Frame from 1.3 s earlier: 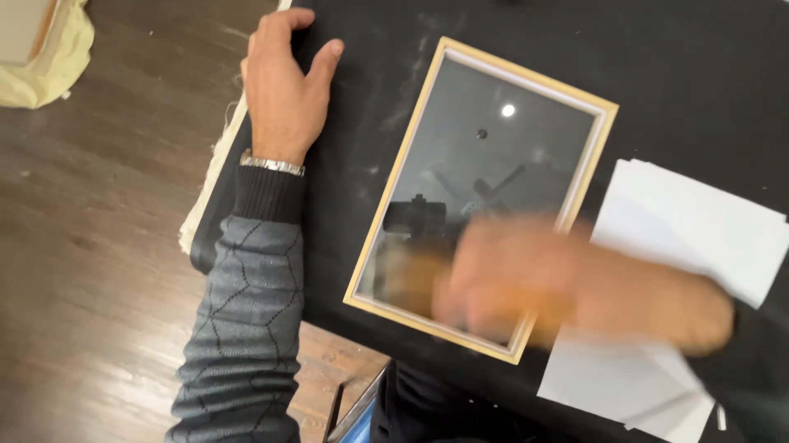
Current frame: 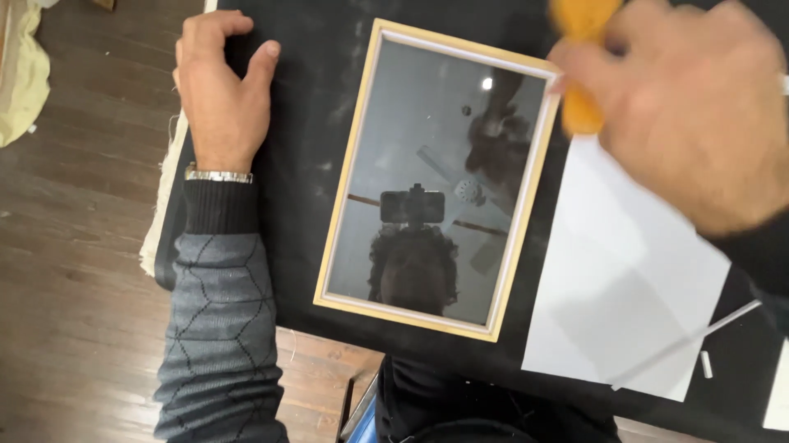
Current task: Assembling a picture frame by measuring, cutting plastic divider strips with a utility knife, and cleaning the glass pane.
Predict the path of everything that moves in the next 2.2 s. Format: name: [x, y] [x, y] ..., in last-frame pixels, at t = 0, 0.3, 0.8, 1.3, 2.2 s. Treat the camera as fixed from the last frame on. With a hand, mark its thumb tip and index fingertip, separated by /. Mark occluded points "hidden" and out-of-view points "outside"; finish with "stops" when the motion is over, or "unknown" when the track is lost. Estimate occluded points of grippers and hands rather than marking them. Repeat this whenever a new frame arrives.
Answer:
wooden-handled paintbrush: [583, 43] [524, 129] [503, 127] [550, 277] [580, 414]
left hand: [272, 56]/[248, 27] [269, 57]/[248, 32] [263, 52]/[240, 26] [265, 48]/[243, 26] [264, 35]/[247, 10]
right hand: [574, 99]/[577, 63] [528, 232]/[492, 227] [518, 169]/[495, 149] [583, 287]/[544, 290] [582, 344]/[589, 374]

